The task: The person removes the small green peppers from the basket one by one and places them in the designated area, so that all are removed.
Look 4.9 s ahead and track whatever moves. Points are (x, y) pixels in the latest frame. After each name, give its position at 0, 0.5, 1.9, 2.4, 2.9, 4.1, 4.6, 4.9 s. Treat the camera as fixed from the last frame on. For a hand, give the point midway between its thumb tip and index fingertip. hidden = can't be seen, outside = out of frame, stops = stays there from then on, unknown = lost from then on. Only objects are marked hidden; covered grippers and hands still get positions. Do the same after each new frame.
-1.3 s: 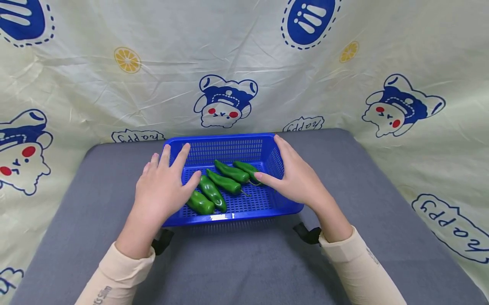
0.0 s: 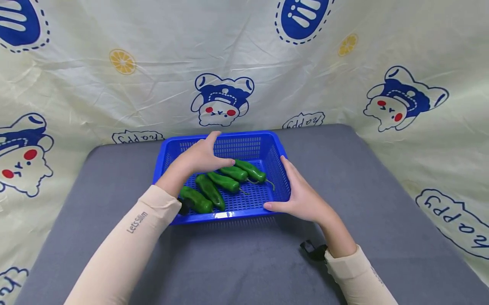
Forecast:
small green pepper: (235, 173) (235, 173) (249, 172) (248, 160) (232, 144) (122, 166) (126, 182) (133, 194)
left hand: (237, 147) (250, 165) (263, 171) (264, 159) (249, 141) (141, 160) (144, 178) (150, 188)

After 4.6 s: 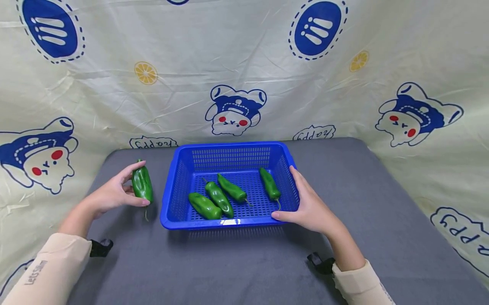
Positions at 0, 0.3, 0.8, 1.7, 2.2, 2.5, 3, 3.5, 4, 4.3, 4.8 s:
small green pepper: (142, 184) (147, 196) (147, 202) (151, 202) stops
small green pepper: (270, 185) (270, 185) (270, 185) (270, 185) (270, 185) (270, 185) (271, 185) (272, 184) (273, 180) (274, 177) (270, 166)
left hand: (158, 181) (163, 192) (164, 197) (207, 146) (265, 146) (276, 157) (280, 175) (283, 180) (287, 180) (288, 177) (284, 164)

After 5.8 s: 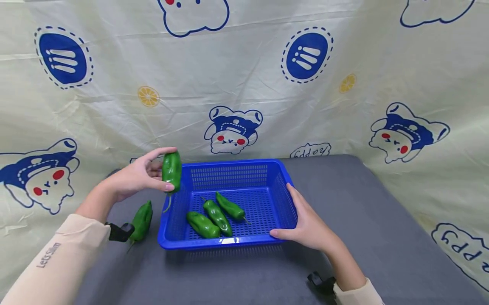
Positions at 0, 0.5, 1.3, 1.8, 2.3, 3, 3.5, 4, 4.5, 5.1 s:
small green pepper: (172, 171) (142, 204) (154, 228) (158, 232) stops
small green pepper: (231, 208) (231, 208) (231, 208) (231, 208) (231, 208) (231, 208) (238, 213) (240, 206) (243, 204) (249, 179)
left hand: (186, 168) (159, 199) (174, 228) (166, 213) (202, 172) (243, 188) (250, 195) (255, 207) (260, 204) (264, 181)

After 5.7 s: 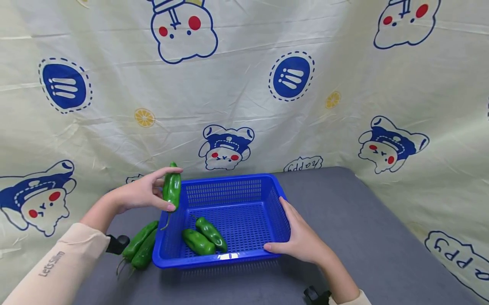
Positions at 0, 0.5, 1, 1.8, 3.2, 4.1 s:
small green pepper: (172, 188) (127, 207) (127, 236) (129, 243) stops
small green pepper: (212, 234) (212, 234) (212, 234) (212, 234) (219, 231) (235, 228)
left hand: (187, 187) (144, 207) (144, 234) (147, 211) (232, 217) (250, 222)

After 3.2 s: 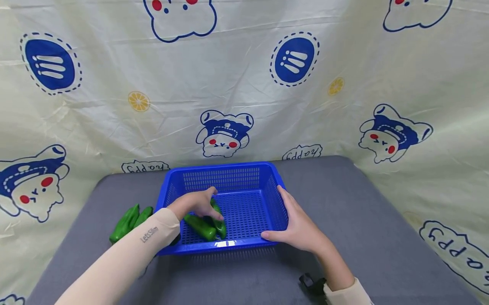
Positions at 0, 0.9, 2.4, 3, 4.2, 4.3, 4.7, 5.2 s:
small green pepper: (217, 219) (233, 216) (249, 208) (224, 192) (128, 219) (132, 225) (135, 236) (131, 235)
left hand: (230, 205) (248, 209) (264, 201) (244, 182) (152, 205) (153, 211) (158, 220) (158, 201)

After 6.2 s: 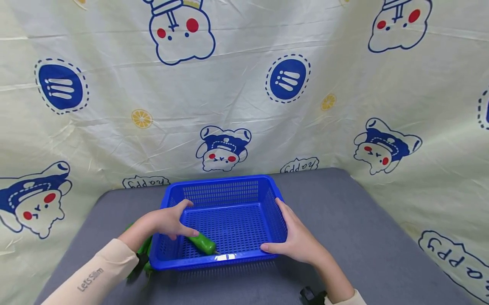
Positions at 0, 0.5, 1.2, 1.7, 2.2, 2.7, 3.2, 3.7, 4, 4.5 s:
small green pepper: (202, 243) (204, 242) (205, 236) (212, 231) (219, 225) (218, 224) (215, 216) (190, 201) (176, 203) hidden
left hand: (205, 218) (212, 226) (216, 229) (225, 223) (234, 219) (233, 218) (230, 211) (206, 196) (193, 195) unknown

